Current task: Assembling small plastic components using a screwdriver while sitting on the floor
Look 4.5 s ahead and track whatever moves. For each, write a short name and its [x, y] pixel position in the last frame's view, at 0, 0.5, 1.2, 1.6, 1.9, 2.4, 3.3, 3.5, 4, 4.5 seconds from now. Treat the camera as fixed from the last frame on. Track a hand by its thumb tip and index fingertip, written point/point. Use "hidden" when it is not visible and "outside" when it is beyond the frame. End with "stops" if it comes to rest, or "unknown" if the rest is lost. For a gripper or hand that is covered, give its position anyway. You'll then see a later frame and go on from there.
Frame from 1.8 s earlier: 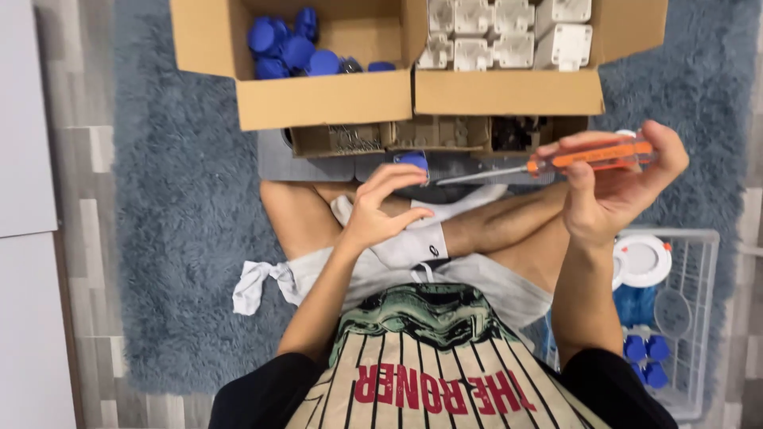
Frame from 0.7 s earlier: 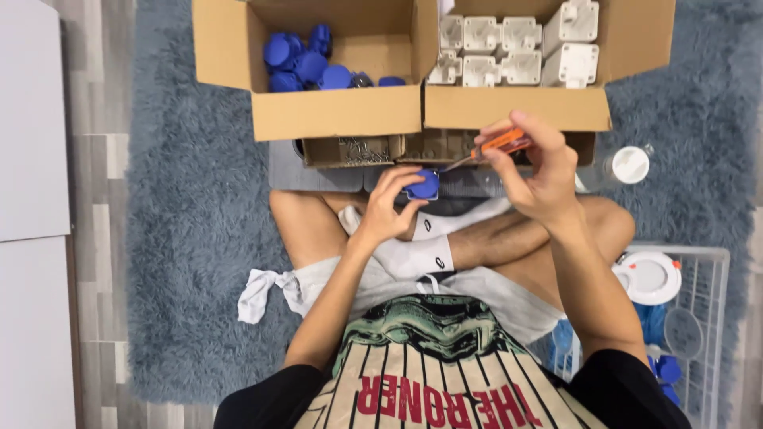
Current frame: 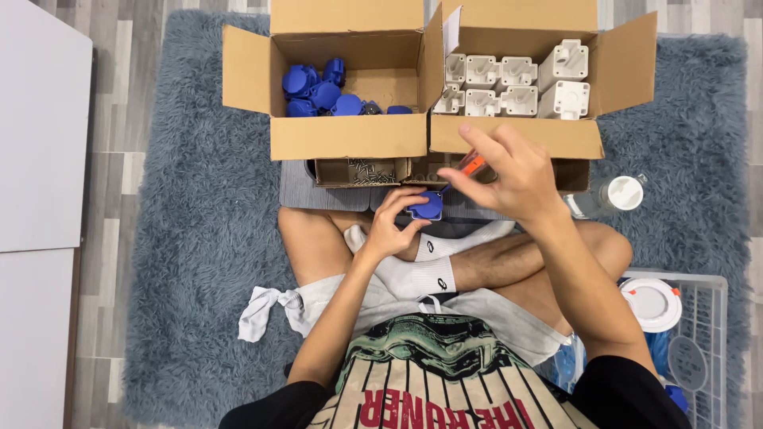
orange-handled screwdriver: [470, 166] [466, 166] [467, 170] [465, 173] [468, 174] [464, 172] [461, 178] [463, 175] [462, 178] [465, 181]
right hand: [445, 167]/[460, 124] [454, 175]/[454, 137] [460, 177]/[458, 138] [453, 174]/[452, 138] [463, 183]/[452, 148] [456, 183]/[448, 141] [466, 185]/[439, 154] [458, 184]/[443, 151] [466, 186]/[439, 151] [443, 163]/[450, 141]

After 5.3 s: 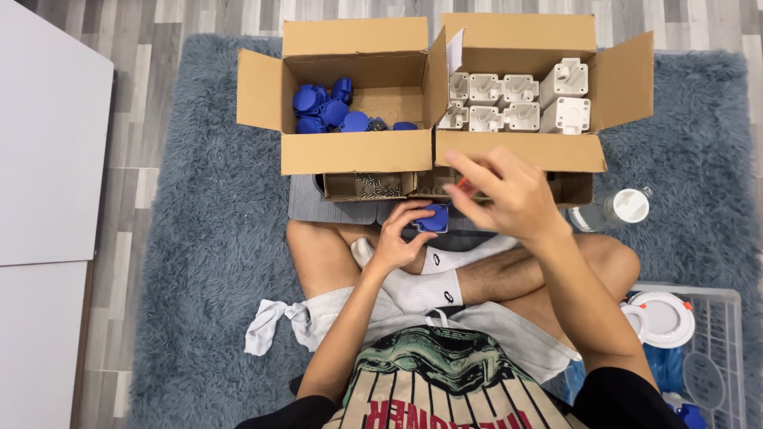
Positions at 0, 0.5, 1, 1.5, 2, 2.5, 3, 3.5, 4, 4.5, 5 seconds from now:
orange-handled screwdriver: [464, 187] [465, 186] [462, 190] [460, 183] [475, 181] [429, 184] [438, 185] [476, 185] [482, 184] [492, 186] [499, 189]
small metal screw: hidden hidden hidden hidden hidden hidden hidden hidden hidden [370, 183] [383, 192]
left hand: [437, 234]/[434, 214] [437, 233]/[434, 214] [437, 234]/[434, 214] [439, 232]/[433, 212] [438, 233]/[429, 214] [434, 234]/[427, 215] [438, 234]/[421, 209] [387, 196]/[374, 178] [378, 186]/[381, 180] [368, 185]/[372, 187] [377, 197]/[372, 194]
right hand: [452, 180]/[449, 155] [450, 182]/[447, 155] [463, 198]/[447, 171] [440, 189]/[454, 154] [474, 180]/[512, 145] [416, 192]/[430, 181] [420, 191]/[435, 172] [491, 185]/[528, 171] [503, 185]/[539, 172] [512, 186]/[548, 171] [533, 188]/[563, 176]

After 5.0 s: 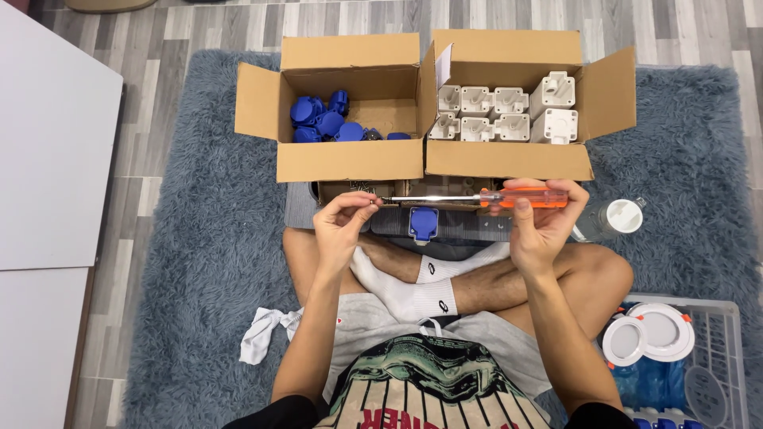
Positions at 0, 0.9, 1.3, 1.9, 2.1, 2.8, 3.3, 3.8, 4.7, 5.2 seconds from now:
orange-handled screwdriver: [492, 198] [503, 198] [521, 196] [491, 169] [482, 178] [466, 188] stops
small metal screw: [380, 201] [391, 215] [439, 234] [437, 199] [440, 204] hidden hidden hidden hidden hidden
left hand: [374, 206]/[370, 203] [390, 219]/[384, 213] [411, 235]/[403, 213] [437, 237]/[416, 206] [439, 240]/[421, 210] stops
right hand: [524, 197]/[554, 185] [526, 199]/[559, 176] [524, 201]/[564, 156] [487, 178]/[515, 140] [477, 186]/[495, 146] [448, 193]/[453, 155] [450, 197]/[445, 164] [473, 203]/[445, 167] [463, 202]/[449, 159] [449, 194]/[445, 156]

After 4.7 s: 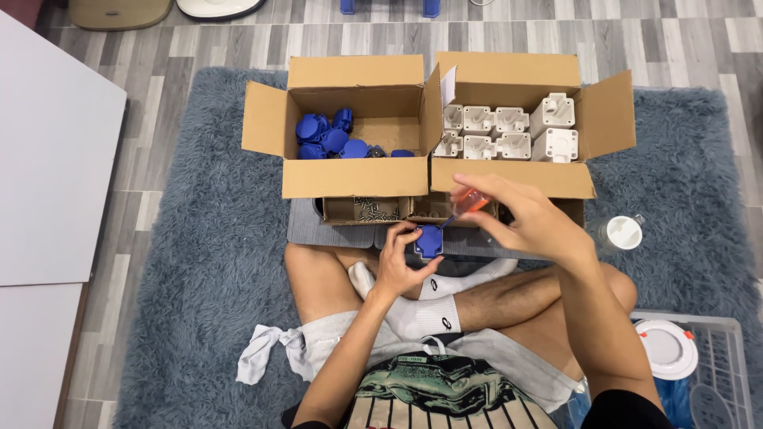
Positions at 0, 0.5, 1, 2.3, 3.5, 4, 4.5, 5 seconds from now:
right hand: [467, 218]/[454, 177] [453, 211]/[449, 174] [450, 206]/[453, 170] [467, 217]/[444, 179] [439, 207]/[446, 169] [445, 199]/[452, 170] [452, 211]/[449, 175] [481, 203]/[520, 158]

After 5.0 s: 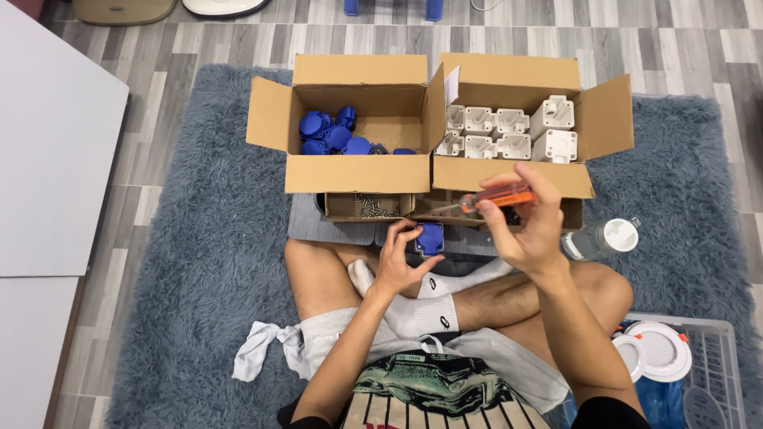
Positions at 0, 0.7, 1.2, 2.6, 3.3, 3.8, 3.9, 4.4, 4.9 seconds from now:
orange-handled screwdriver: [479, 203] [434, 202] [478, 199] [510, 211] [517, 212] [504, 200] [500, 200] [469, 201] [467, 202]
small metal screw: hidden hidden hidden [404, 227] [451, 238] [445, 226] [445, 228] [444, 233] hidden
left hand: [440, 255]/[421, 229] [440, 256]/[417, 228] [394, 219]/[379, 201] [405, 231]/[405, 229] [443, 267]/[436, 226] [438, 252]/[427, 227] [438, 250]/[427, 225] stops
right hand: [482, 203]/[521, 159] [425, 208]/[439, 190] [494, 199]/[528, 178] [531, 209]/[571, 183] [522, 220]/[566, 177] [504, 206]/[536, 173] [498, 205]/[526, 173] [464, 205]/[473, 172] [454, 207]/[452, 173]

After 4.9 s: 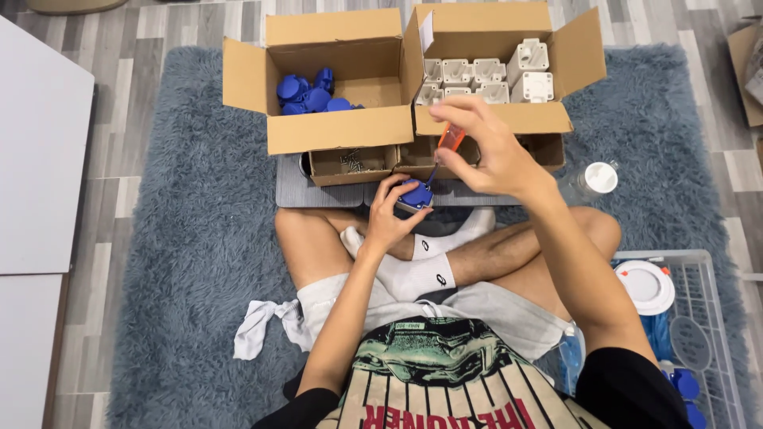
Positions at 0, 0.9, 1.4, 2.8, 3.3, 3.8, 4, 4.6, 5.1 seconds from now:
right hand: [437, 150]/[431, 112] [443, 158]/[421, 122] [416, 144]/[421, 109] [436, 159]/[419, 118] [427, 152]/[423, 110] [424, 142]/[428, 102] [422, 142]/[423, 103] [423, 145]/[426, 103] [430, 156]/[426, 113]

